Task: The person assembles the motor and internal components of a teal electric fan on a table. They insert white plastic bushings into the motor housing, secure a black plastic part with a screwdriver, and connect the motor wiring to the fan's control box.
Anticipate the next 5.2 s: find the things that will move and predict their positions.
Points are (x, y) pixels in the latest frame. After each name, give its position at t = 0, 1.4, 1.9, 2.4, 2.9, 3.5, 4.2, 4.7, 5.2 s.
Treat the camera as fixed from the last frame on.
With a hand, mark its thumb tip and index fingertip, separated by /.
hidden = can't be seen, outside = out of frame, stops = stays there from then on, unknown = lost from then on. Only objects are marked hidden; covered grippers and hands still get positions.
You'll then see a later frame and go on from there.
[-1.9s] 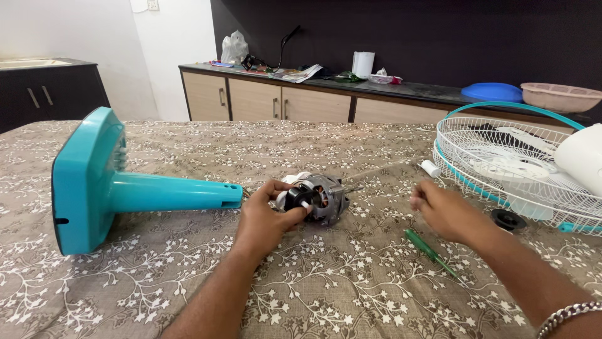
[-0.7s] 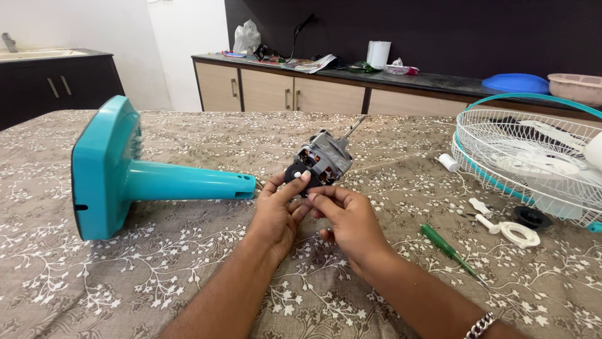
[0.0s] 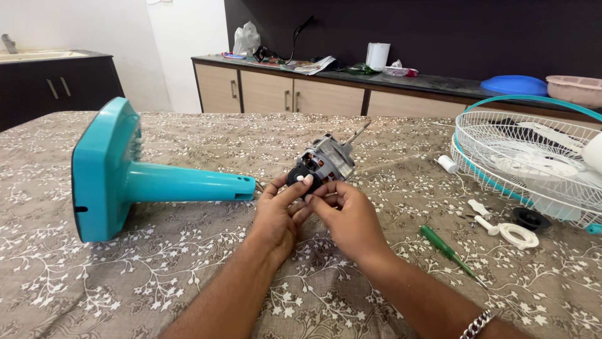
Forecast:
grey fan motor with black gearbox: (321, 165) (301, 159) (299, 159) (303, 157) (305, 158) (306, 158) (298, 159) (302, 159) (306, 157)
green screwdriver: (451, 254) (395, 179) (322, 163) (317, 176) (320, 172) (317, 178) (311, 178) (304, 181) (304, 180)
left hand: (306, 181)/(290, 175) (288, 173)/(282, 174) (288, 174)/(281, 176) (291, 174)/(281, 174) (295, 176)/(283, 177) (294, 175)/(283, 175) (289, 174)/(282, 176) (290, 176)/(280, 176) (294, 178)/(284, 176)
right hand: (311, 197)/(312, 201) (400, 171)/(393, 173) (329, 159)/(325, 144) (315, 177)/(319, 164) (321, 176)/(321, 161) (317, 183)/(315, 164) (311, 180)/(303, 154) (304, 182)/(292, 154) (307, 180)/(295, 155)

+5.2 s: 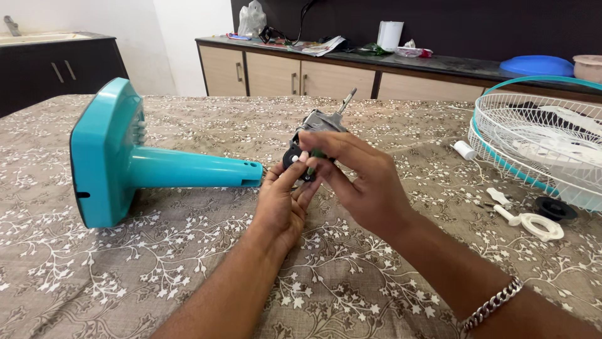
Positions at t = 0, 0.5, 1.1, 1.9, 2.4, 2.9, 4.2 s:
green screwdriver: (314, 159) (323, 163) (325, 165) (325, 163) (327, 165) (328, 173) (340, 170)
right hand: (316, 163)/(303, 134) (333, 162)/(323, 133) (323, 167)/(319, 127) (320, 169)/(318, 129) (319, 178)/(318, 146) (315, 186)/(321, 165) (322, 179)/(348, 159)

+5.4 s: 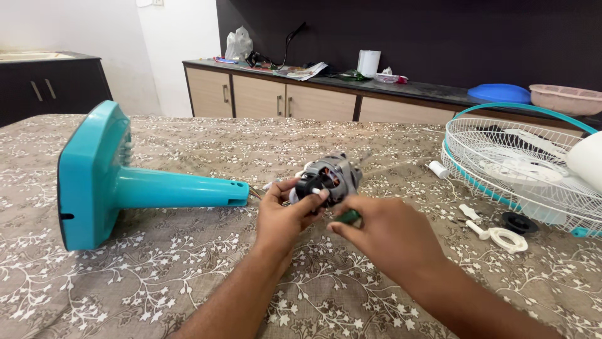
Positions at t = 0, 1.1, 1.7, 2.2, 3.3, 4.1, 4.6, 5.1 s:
grey fan motor with black gearbox: (328, 182) (335, 201) (336, 202) (338, 203) (334, 199) (334, 197) (334, 198) (334, 207)
green screwdriver: (344, 218) (338, 239) (342, 246) (331, 245) (331, 244) (396, 196) (390, 225) (390, 225)
left hand: (322, 194)/(302, 182) (315, 240)/(319, 189) (315, 235)/(320, 189) (306, 237)/(321, 195) (308, 234)/(318, 189) (342, 212)/(311, 184) (330, 209)/(320, 187) (324, 218)/(320, 192)
right hand: (325, 227)/(337, 216) (341, 244)/(345, 249) (337, 252)/(338, 239) (332, 250)/(339, 256) (329, 231)/(328, 246) (388, 200)/(388, 187) (390, 210)/(396, 209) (460, 224)/(489, 224)

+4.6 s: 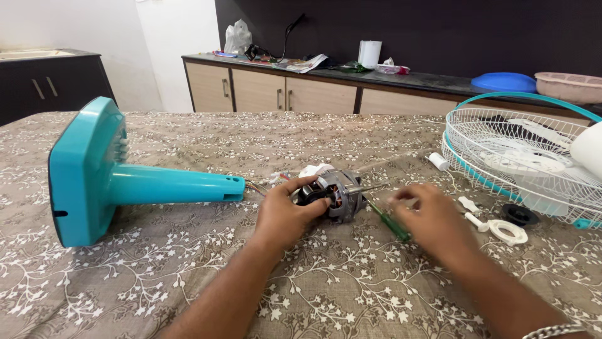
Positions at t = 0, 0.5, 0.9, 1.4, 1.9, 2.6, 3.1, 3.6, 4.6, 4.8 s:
white plastic knob pin: (476, 221) (472, 220) (470, 219) (396, 170) (352, 186) (345, 197) (348, 193) (354, 190) (354, 197) (355, 198)
left hand: (327, 206)/(317, 184) (321, 215)/(318, 189) (315, 224)/(314, 189) (328, 219)/(306, 197) (331, 240)/(306, 186) (342, 226)/(336, 181) (321, 216)/(327, 173) (328, 216)/(333, 175) (326, 218)/(335, 178) (324, 219)/(337, 180)
right hand: (388, 206)/(395, 206) (459, 220)/(488, 220) (467, 227)/(483, 228) (401, 176)/(394, 181) (362, 183)/(359, 183) (356, 202)/(358, 198) (356, 206)/(352, 195) (366, 199)/(361, 184) (367, 197)/(362, 191) (361, 206)/(361, 188)

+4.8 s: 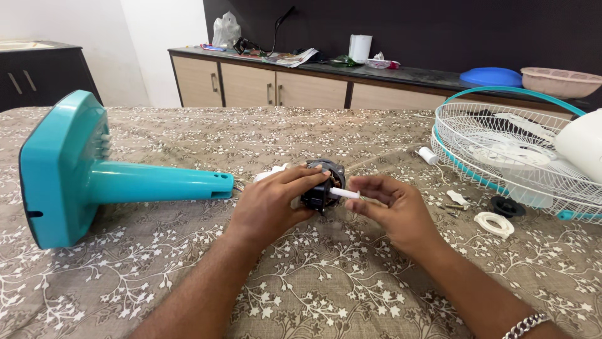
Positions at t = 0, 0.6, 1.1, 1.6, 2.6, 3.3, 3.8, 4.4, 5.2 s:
left hand: (314, 215)/(327, 174) (314, 216)/(328, 177) (313, 215)/(326, 175) (315, 215)/(327, 176) (316, 215)/(320, 162) (317, 215)/(318, 165) (315, 208)/(313, 175) (311, 211)/(316, 175) (311, 214)/(318, 178)

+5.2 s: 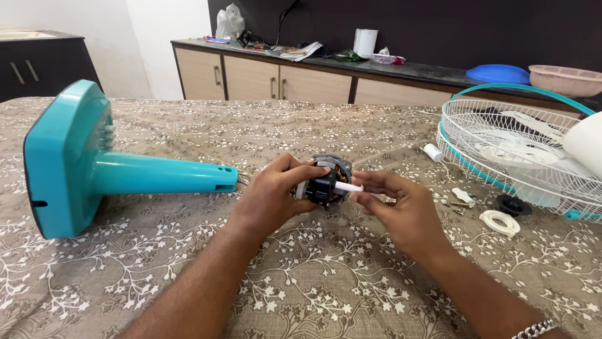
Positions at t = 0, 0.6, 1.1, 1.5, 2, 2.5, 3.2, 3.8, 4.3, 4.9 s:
grey fan motor with black gearbox: (326, 181) (328, 182) (327, 181) (327, 182) (328, 182) (322, 183) (328, 182) (328, 180) (322, 185) (313, 186)
white plastic knob pin: (349, 187) (350, 190) (350, 188) (349, 187) (350, 189) (338, 194) (340, 206) (326, 201) (312, 202) (312, 202)
left hand: (318, 208)/(325, 172) (317, 211)/(328, 173) (317, 208)/(324, 172) (317, 209)/(326, 171) (317, 209)/(326, 172) (310, 212)/(313, 176) (347, 198)/(305, 162) (350, 205)/(308, 163) (269, 156)/(256, 156) (185, 158)/(169, 180)
right hand: (357, 199)/(353, 180) (366, 183)/(354, 214) (355, 202)/(352, 192) (356, 194)/(352, 188) (357, 205)/(356, 187) (365, 188)/(373, 184) (425, 197)/(433, 187) (417, 190)/(429, 197) (382, 194)/(391, 192) (302, 165)/(326, 142)

